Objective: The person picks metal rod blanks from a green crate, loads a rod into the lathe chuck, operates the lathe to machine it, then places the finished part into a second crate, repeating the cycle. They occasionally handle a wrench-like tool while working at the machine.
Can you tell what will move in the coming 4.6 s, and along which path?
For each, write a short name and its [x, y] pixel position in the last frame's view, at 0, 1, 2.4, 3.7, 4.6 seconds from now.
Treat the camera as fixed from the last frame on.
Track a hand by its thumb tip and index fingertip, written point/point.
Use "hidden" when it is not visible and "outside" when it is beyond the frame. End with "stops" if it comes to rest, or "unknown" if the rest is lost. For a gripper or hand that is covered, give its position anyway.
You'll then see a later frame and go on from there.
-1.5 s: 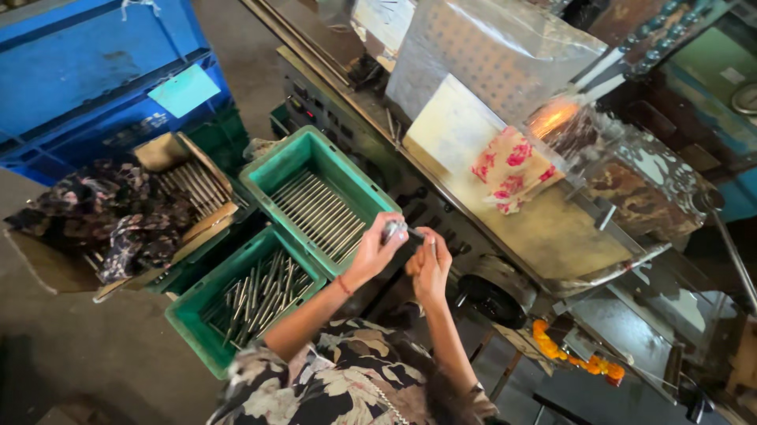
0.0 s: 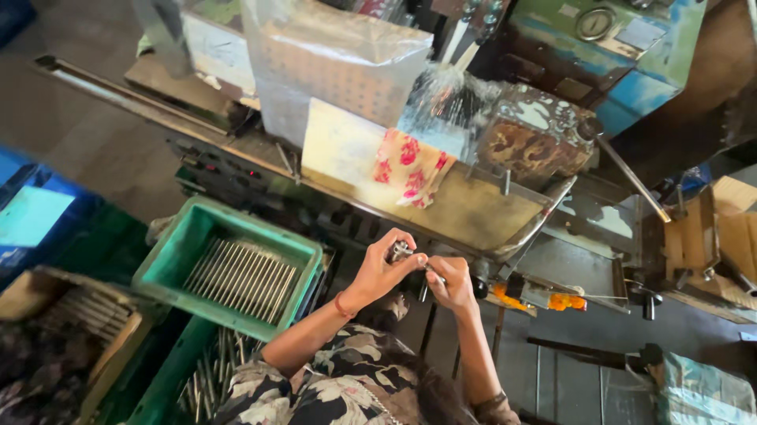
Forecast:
steel rod: [397, 251] [442, 199] [458, 98] [453, 69] [459, 54]
steel rod: hidden hidden [455, 69] [443, 72] [388, 136]
ring-shaped lathe dog clamp: [402, 249] [468, 163] hidden [430, 60] [440, 46]
ring-shaped lathe dog clamp: hidden hidden [433, 59] [423, 64] [391, 129]
small metal wrench key: [433, 270] [490, 192] hidden hidden hidden
left hand: [421, 257]/[412, 249] [479, 178]/[474, 178] [463, 61]/[453, 56] [455, 60]/[430, 53] [409, 131]/[407, 134]
right hand: [424, 275]/[420, 266] [482, 198]/[483, 216] [661, 186]/[656, 209] [662, 197]/[656, 215] [534, 279]/[523, 288]

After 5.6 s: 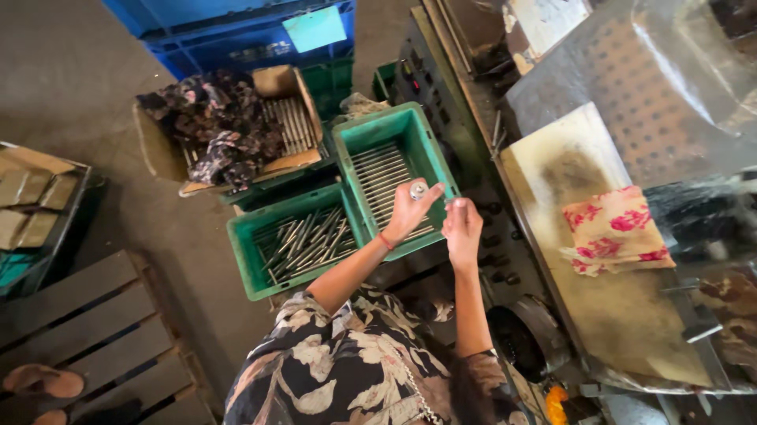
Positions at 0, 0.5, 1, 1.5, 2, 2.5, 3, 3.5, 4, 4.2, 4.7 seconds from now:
steel rod: [418, 191] [396, 195] [434, 202] [403, 235] [403, 235] [403, 235] hidden hidden hidden hidden hidden
steel rod: hidden hidden hidden hidden hidden [336, 221] [419, 272] [449, 278] [468, 278] [477, 287] [453, 318]
ring-shaped lathe dog clamp: [420, 190] [398, 194] [450, 177] [491, 247] [476, 271] [452, 252] [445, 245] [457, 274] [471, 276] [480, 287] [502, 295]
small metal wrench key: [451, 204] [431, 195] [472, 201] [511, 275] [494, 298] [472, 275] [467, 270] [474, 284] [486, 312] [495, 326] [508, 342]
left hand: [442, 185]/[424, 201] [421, 182]/[405, 201] [446, 203]/[437, 204] [361, 204]/[360, 207] [341, 228]/[339, 225] [340, 233]/[342, 229] [440, 251]/[452, 238] [462, 294]/[462, 281] [487, 299]/[481, 289] [496, 310]/[491, 299] [513, 313]/[508, 306]
right hand: [459, 200]/[447, 210] [435, 199]/[425, 197] [466, 197]/[468, 192] [507, 270]/[512, 266] [490, 295]/[494, 291] [468, 273]/[472, 267] [465, 270]/[467, 261] [488, 285]/[472, 301] [484, 308]/[491, 305] [490, 323]/[499, 312] [495, 347]/[482, 344]

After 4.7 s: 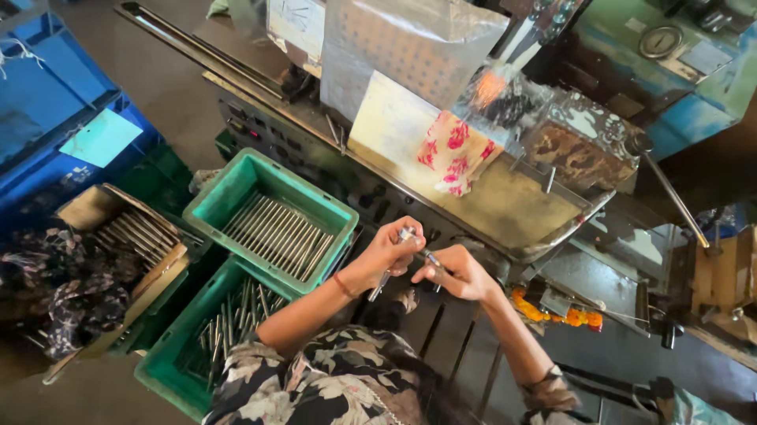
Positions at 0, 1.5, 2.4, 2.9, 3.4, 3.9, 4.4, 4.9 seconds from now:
steel rod: [384, 277] [314, 264] [509, 116] [505, 104] [502, 106] [503, 102] [510, 96] [523, 75]
ring-shaped lathe dog clamp: [406, 234] [312, 221] hidden hidden hidden hidden hidden [520, 44]
small metal wrench key: [434, 264] [461, 261] hidden hidden hidden hidden hidden hidden
long metal tailstock lever: [677, 198] [677, 198] [681, 170] [677, 174] stops
left hand: [421, 240]/[416, 238] [305, 219]/[306, 233] [528, 69]/[519, 76] [520, 58]/[513, 63] [514, 61]/[510, 65] [517, 58]/[511, 54] [523, 51]/[514, 52] [535, 51]/[516, 48]
right hand: [426, 274]/[420, 281] [452, 255]/[465, 270] [701, 186]/[707, 201] [706, 197]/[697, 217] [709, 200]/[697, 221] [710, 200]/[698, 223] [714, 200]/[702, 222] [717, 199]/[705, 220]

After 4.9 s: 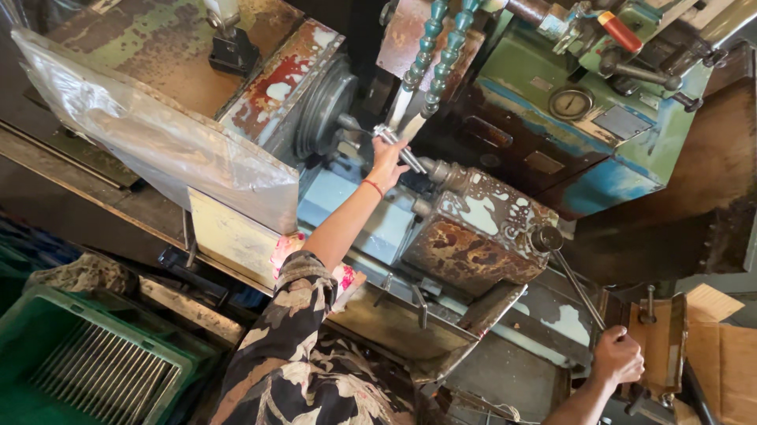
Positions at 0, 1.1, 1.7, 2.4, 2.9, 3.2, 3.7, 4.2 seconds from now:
steel rod: [402, 156] [380, 154] [382, 151] [379, 147] [386, 151] [309, 228] [148, 329] [60, 408]
steel rod: [408, 153] [386, 152] [389, 149] [391, 149] [390, 148] [390, 148] [390, 148] hidden
ring-shaped lathe dog clamp: [381, 132] [358, 138] [360, 135] [358, 136] [365, 121] [310, 224] [134, 338] [41, 423]
ring-shaped lathe dog clamp: [389, 129] [366, 136] [368, 133] [367, 134] [354, 144] [343, 152] hidden hidden
long metal tailstock lever: [580, 293] [579, 293] [579, 291] [578, 303] [574, 314] stops
left hand: [410, 135]/[391, 128] [388, 135]/[365, 129] [389, 134]/[366, 126] [388, 129]/[362, 120] [387, 122]/[382, 127] [329, 227]/[327, 234] [152, 328]/[151, 337] [53, 410]/outside
right hand: [626, 319]/[615, 338] [624, 319]/[612, 341] [625, 317]/[617, 334] [610, 338]/[603, 356] [475, 403]/[460, 406] [453, 411]/[444, 412] [248, 356]/[248, 352] [107, 393]/[110, 399]

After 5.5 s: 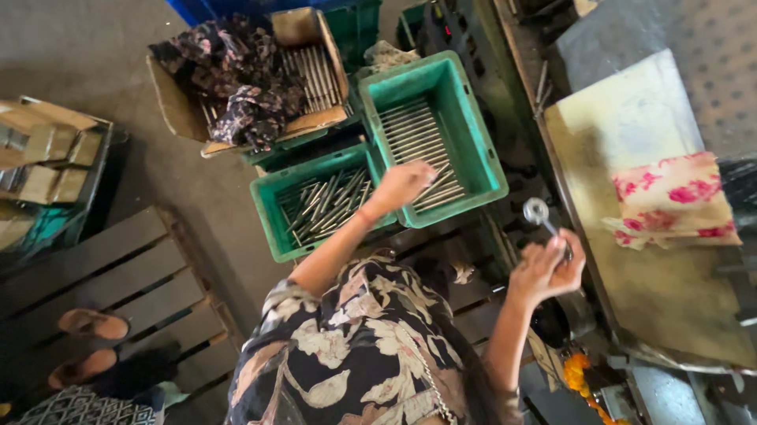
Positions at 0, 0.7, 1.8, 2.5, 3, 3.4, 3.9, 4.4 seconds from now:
steel rod: hidden hidden [467, 219] [505, 253] [470, 251] [518, 246] [520, 268] [479, 270]
ring-shaped lathe dog clamp: [537, 211] [512, 249] [500, 222] [513, 252] [519, 229] [522, 247] [521, 265] [532, 246]
small metal wrench key: [562, 244] [535, 279] [525, 252] [522, 263] [534, 260] [540, 285] [533, 305] [544, 284]
left hand: [429, 179]/[433, 174] [374, 194]/[364, 194] [466, 227]/[458, 234] [514, 270]/[524, 248] [534, 244]/[525, 240] [540, 267]/[531, 255] [541, 293]/[533, 281] [546, 261]/[536, 257]
right hand: [562, 238]/[563, 233] [532, 274]/[533, 270] [521, 248]/[524, 241] [538, 268]/[522, 263] [534, 267]/[541, 261] [538, 278]/[554, 272] [531, 301]/[539, 291] [536, 289]/[549, 286]

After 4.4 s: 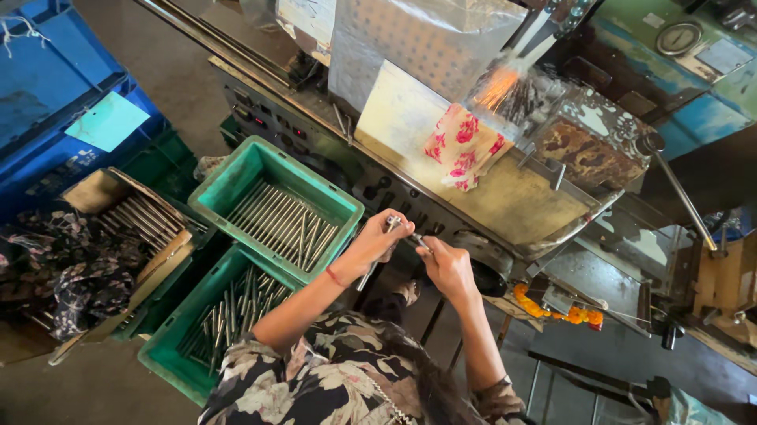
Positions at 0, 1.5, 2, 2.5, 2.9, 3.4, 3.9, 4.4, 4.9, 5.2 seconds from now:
steel rod: hidden hidden hidden hidden hidden [524, 69] [544, 61] [527, 70] [514, 65] [515, 64]
steel rod: [373, 266] [408, 259] [458, 198] [524, 102] [526, 95] [525, 85] [551, 61] [534, 68] [522, 63] [523, 62]
ring-shaped lathe dog clamp: [394, 222] [433, 217] [489, 157] hidden hidden hidden [539, 38] [515, 50] [505, 49] [506, 49]
ring-shaped lathe dog clamp: hidden hidden hidden hidden hidden [508, 47] [530, 37] [509, 53] [495, 52] [497, 52]
small metal wrench key: [421, 242] [459, 245] [518, 198] hidden hidden hidden hidden hidden hidden hidden
left hand: [409, 225]/[403, 227] [453, 221]/[442, 223] [506, 163]/[497, 164] [537, 58]/[519, 59] [534, 47]/[519, 47] [531, 52]/[520, 46] [556, 44]/[541, 37] [540, 54]/[519, 49] [523, 47]/[506, 43] [522, 46]/[505, 43]
right hand: [420, 249]/[425, 240] [454, 245]/[442, 263] [505, 195]/[515, 206] [715, 202]/[723, 221] [723, 201]/[711, 224] [719, 210]/[706, 233] [734, 204]/[717, 224] stops

